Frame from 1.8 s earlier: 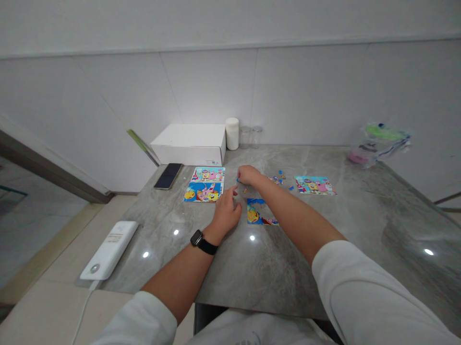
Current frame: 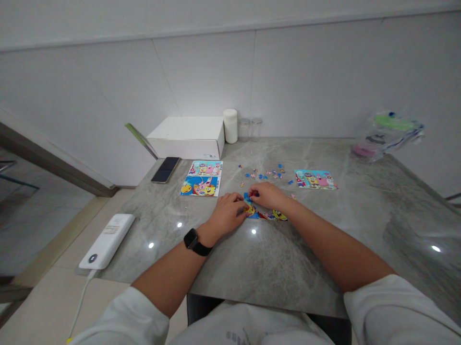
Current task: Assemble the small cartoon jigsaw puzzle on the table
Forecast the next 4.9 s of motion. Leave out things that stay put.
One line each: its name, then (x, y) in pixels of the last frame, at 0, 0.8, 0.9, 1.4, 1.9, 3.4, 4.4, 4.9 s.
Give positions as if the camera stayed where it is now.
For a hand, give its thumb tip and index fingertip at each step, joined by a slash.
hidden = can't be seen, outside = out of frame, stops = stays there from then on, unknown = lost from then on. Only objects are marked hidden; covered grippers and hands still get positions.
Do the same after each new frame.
left hand: (248, 214)/(249, 210) (247, 214)/(250, 212) (247, 214)/(249, 211) (247, 213)/(251, 207) (242, 201)/(246, 199) (229, 189)/(239, 198) (238, 191)/(242, 196) (238, 191)/(242, 196)
right hand: (251, 198)/(249, 198) (252, 198)/(250, 199) (252, 195)/(250, 196) (259, 176)/(259, 177) (265, 167)/(265, 169) (300, 163)/(303, 167) (286, 180)/(283, 177) (286, 178)/(283, 176)

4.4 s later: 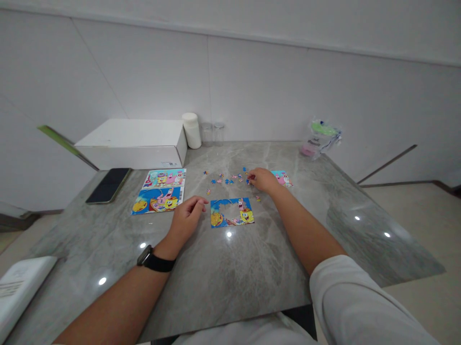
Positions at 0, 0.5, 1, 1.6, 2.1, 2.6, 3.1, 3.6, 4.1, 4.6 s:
right hand: (251, 182)/(248, 180) (250, 181)/(248, 179) (234, 181)/(232, 182) (243, 166)/(240, 166) (237, 172)/(233, 172) (227, 184)/(224, 182) (238, 178)/(233, 178) (249, 173)/(240, 171) (260, 170)/(253, 160) (260, 167)/(258, 159)

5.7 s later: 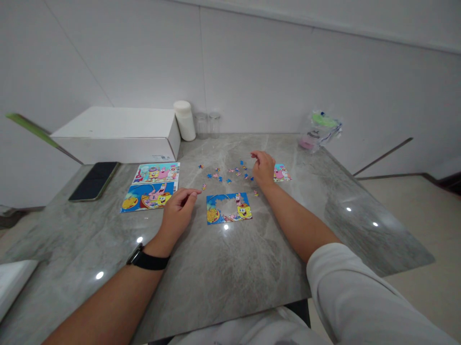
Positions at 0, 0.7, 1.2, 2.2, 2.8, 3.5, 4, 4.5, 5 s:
left hand: (195, 193)/(200, 195) (196, 194)/(200, 195) (195, 194)/(200, 195) (196, 194)/(201, 196) (197, 195)/(202, 196) (197, 195)/(201, 198) (197, 195)/(201, 198) (194, 195)/(199, 198) (204, 203)/(208, 203)
right hand: (257, 163)/(250, 155) (258, 165)/(251, 156) (260, 163)/(252, 156) (259, 161)/(252, 155) (275, 153)/(270, 150) (245, 161)/(243, 159) (243, 160)/(241, 159) (256, 180)/(250, 179) (249, 178)/(246, 178)

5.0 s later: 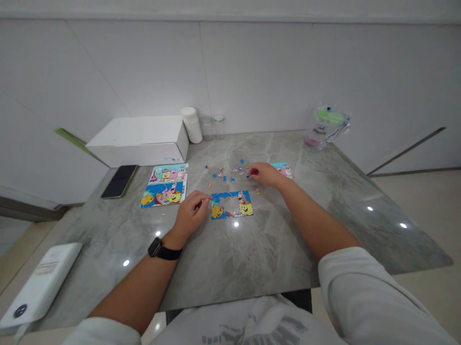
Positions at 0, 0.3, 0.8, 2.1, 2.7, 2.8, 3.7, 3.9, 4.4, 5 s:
blue and pink jigsaw piece: (251, 174) (242, 179) (245, 183) (244, 197) stops
left hand: (208, 200)/(212, 200) (235, 217)/(238, 207) (250, 221)/(250, 210) (249, 225)/(249, 215) (249, 225)/(249, 215) (249, 225)/(248, 215) (249, 225)/(248, 215) (248, 225)/(248, 214) (249, 224)/(248, 214) (213, 204)/(213, 194)
right hand: (252, 177)/(249, 177) (240, 182)/(240, 177) (245, 183)/(243, 184) (245, 197)/(242, 197) (244, 197)/(242, 197) (244, 197)/(242, 197) (244, 199)/(243, 196) (244, 198)/(243, 198) (243, 198)/(244, 198) (250, 200)/(246, 197)

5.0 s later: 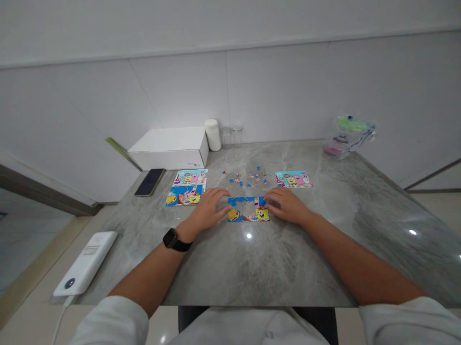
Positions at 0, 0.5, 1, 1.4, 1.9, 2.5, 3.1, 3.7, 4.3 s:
left hand: (230, 206)/(231, 196) (231, 217)/(233, 201) (234, 220)/(235, 203) (234, 220)/(235, 203) (227, 203)/(229, 200) (220, 199)/(224, 196) (221, 200)/(226, 197) (222, 201)/(226, 198) (219, 194)/(222, 190)
right hand: (266, 205)/(263, 202) (266, 216)/(261, 205) (268, 216)/(263, 206) (267, 216)/(263, 206) (268, 206)/(265, 203) (273, 195)/(270, 196) (277, 175)/(274, 175) (253, 175)/(253, 175) (251, 179)/(251, 179)

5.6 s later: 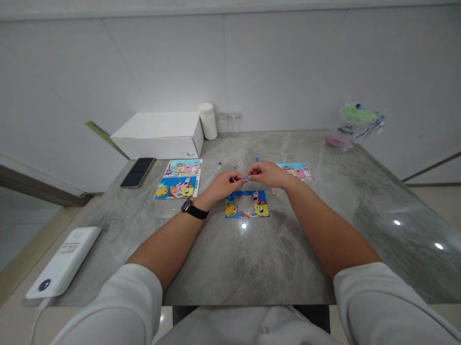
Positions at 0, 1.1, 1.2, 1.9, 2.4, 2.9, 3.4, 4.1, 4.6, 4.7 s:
multicolored jigsaw piece: (248, 175) (255, 171) (255, 171) (266, 166) (270, 168) (267, 169) (264, 171) stops
pink and orange jigsaw piece: (242, 180) (222, 165) (223, 165) (221, 180) (222, 181) (225, 181) (228, 177) (236, 182) stops
left hand: (244, 182)/(242, 185) (222, 165)/(223, 165) (222, 166)/(223, 165) (221, 183)/(220, 179) (221, 183)/(219, 180) (226, 183)/(224, 182) (229, 179)/(225, 178) (238, 184)/(234, 184) stops
right hand: (249, 178)/(249, 178) (257, 176)/(256, 177) (257, 175)/(256, 177) (267, 168)/(266, 169) (271, 168)/(268, 169) (268, 171)/(265, 173) (266, 174)/(263, 175) stops

